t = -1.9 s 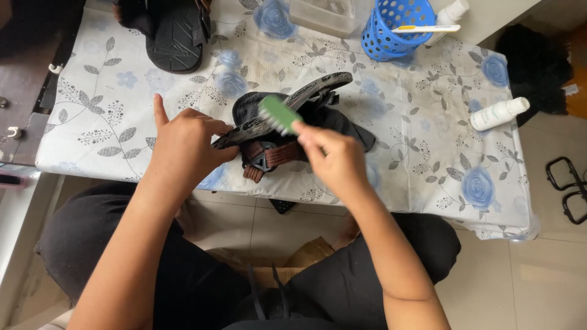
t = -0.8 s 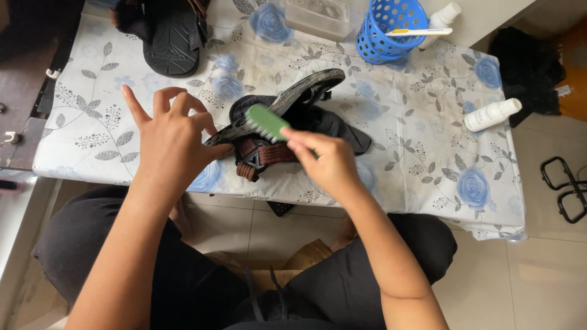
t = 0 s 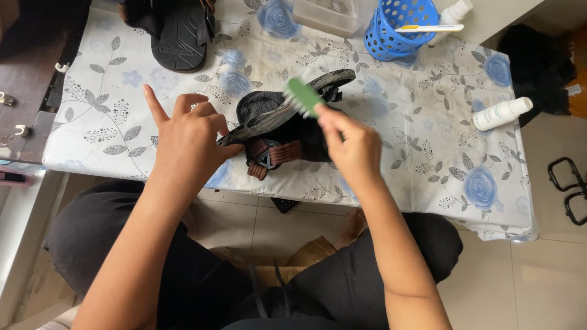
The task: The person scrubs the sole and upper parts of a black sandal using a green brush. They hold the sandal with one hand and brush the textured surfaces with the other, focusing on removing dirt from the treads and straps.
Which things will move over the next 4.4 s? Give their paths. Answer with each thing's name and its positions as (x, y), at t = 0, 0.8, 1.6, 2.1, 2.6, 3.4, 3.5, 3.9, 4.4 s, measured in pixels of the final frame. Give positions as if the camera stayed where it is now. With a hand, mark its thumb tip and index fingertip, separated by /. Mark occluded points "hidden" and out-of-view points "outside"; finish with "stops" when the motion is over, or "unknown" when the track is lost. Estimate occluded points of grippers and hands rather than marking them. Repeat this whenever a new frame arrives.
green scrub brush: (305, 98) (308, 97) (339, 77) (343, 82) (339, 84) (362, 81) (354, 84) (324, 96) (324, 95)
right hand: (322, 127)/(315, 116) (328, 119)/(320, 115) (351, 103)/(350, 90) (355, 105)/(352, 93) (350, 108)/(349, 96) (370, 98)/(368, 87) (362, 102)/(360, 91) (341, 114)/(337, 101) (341, 114)/(337, 101)

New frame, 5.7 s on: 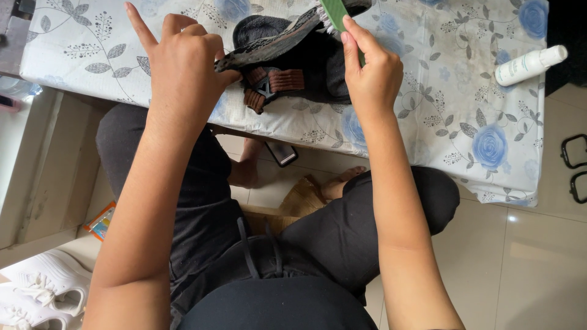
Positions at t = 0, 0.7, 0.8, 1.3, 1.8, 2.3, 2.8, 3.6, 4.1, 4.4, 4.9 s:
green scrub brush: (335, 14) (337, 20) (337, 19) (303, 37) (329, 21) (336, 19) (340, 20) (364, 14) (317, 24) (321, 22) (323, 23)
right hand: (347, 36)/(347, 20) (347, 36)/(348, 20) (348, 37)/(347, 20) (322, 59)/(318, 41) (338, 42)/(340, 24) (343, 38)/(344, 20) (348, 36)/(349, 18) (371, 31)/(373, 18) (334, 50)/(331, 33) (331, 44)/(336, 27) (332, 44)/(335, 26)

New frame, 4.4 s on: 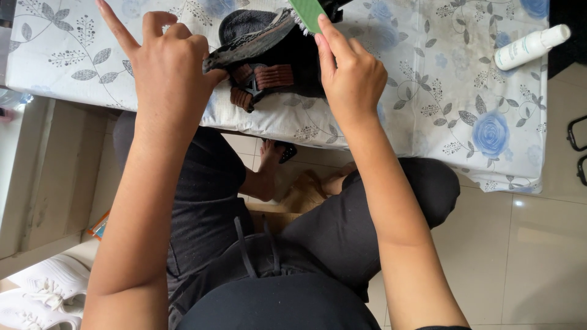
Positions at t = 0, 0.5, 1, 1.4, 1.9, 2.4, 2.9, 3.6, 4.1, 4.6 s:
green scrub brush: (307, 14) (309, 14) (309, 15) (309, 15) (283, 33) outside (271, 33) (290, 9) (231, 51) (287, 19)
left hand: (227, 74)/(195, 62) (227, 75)/(196, 63) (224, 74)/(196, 63) (225, 74)/(197, 61) (220, 80)/(195, 65) (218, 79)/(194, 67) (215, 77)/(191, 64) (216, 80)/(195, 66) (217, 78)/(196, 63) (214, 88)/(200, 71)
right hand: (319, 37)/(323, 18) (319, 37)/(322, 18) (320, 38)/(322, 19) (319, 37)/(322, 18) (296, 64)/(298, 44) (359, 24)/(363, 7) (287, 65)/(286, 40) (308, 38)/(307, 18) (260, 75)/(253, 65) (311, 39)/(304, 30)

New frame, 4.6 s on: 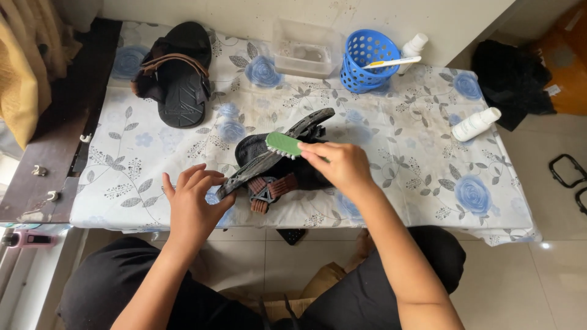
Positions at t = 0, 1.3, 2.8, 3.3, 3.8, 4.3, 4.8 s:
green scrub brush: (286, 145) (265, 158) (335, 105) (288, 134) (228, 186) (225, 180) (262, 152)
left hand: (235, 196)/(224, 185) (234, 192)/(222, 183) (237, 192)/(227, 185) (230, 201)/(218, 194) (228, 201)/(220, 192) (226, 204)/(216, 192) (230, 195)/(223, 184)
right hand: (305, 155)/(299, 150) (284, 171)/(282, 163) (345, 122)/(341, 115) (304, 152)/(299, 144) (257, 187)/(250, 184) (247, 185)/(241, 179) (288, 153)/(279, 149)

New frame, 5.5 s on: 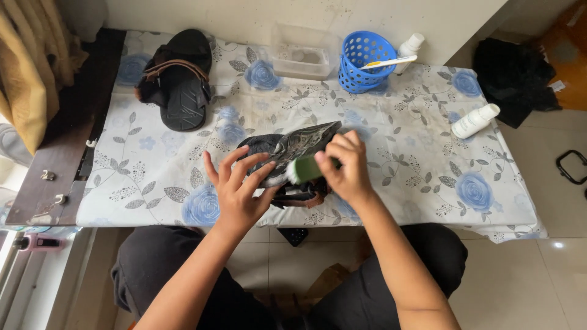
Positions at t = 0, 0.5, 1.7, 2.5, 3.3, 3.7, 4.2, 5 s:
black sandal with brown straps: (295, 151) (297, 154) (301, 154) (297, 158) (297, 159) (293, 158) (274, 148) (304, 139)
green scrub brush: (305, 169) (299, 176) (313, 169) (330, 149) (345, 126) (345, 121) (366, 117) (394, 99)
left hand: (276, 177)/(274, 164) (268, 178)/(273, 169) (271, 184)/(276, 178) (267, 189)/(269, 179) (260, 193)/(263, 185) (258, 194)/(251, 191) (237, 192)/(227, 151) (327, 105)/(325, 91)
right hand: (314, 154)/(330, 166) (310, 165)/(330, 173) (325, 161)/(340, 168) (340, 142)/(353, 159) (356, 128)/(357, 153) (357, 123)/(351, 150) (378, 119)/(362, 143) (407, 106)/(396, 131)

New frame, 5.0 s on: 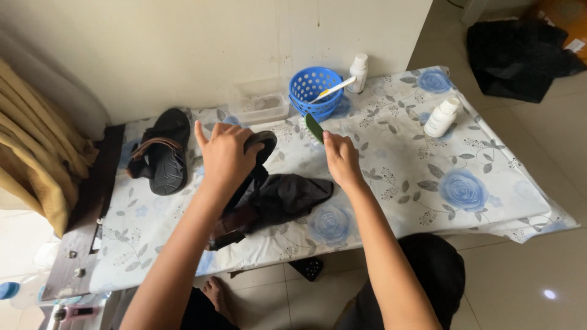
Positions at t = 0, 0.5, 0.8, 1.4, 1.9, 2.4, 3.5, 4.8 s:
black sandal with brown straps: (243, 183) (235, 189) (222, 199) (229, 199) (230, 202) (229, 201) (227, 203) (231, 198)
green scrub brush: (316, 129) (269, 188) (258, 205) (248, 221) (282, 182) (259, 207) (268, 202) (230, 223)
left hand: (257, 150)/(251, 139) (223, 199)/(229, 189) (210, 212)/(219, 205) (212, 215)/(225, 206) (210, 217)/(223, 206) (207, 215)/(220, 205) (210, 215)/(219, 206) (216, 212)/(224, 205)
right hand: (326, 132)/(329, 156) (277, 178)/(300, 191) (263, 198)/(285, 201) (248, 215)/(279, 212) (285, 172)/(301, 190) (256, 200)/(283, 202) (266, 202)/(288, 202) (232, 228)/(275, 226)

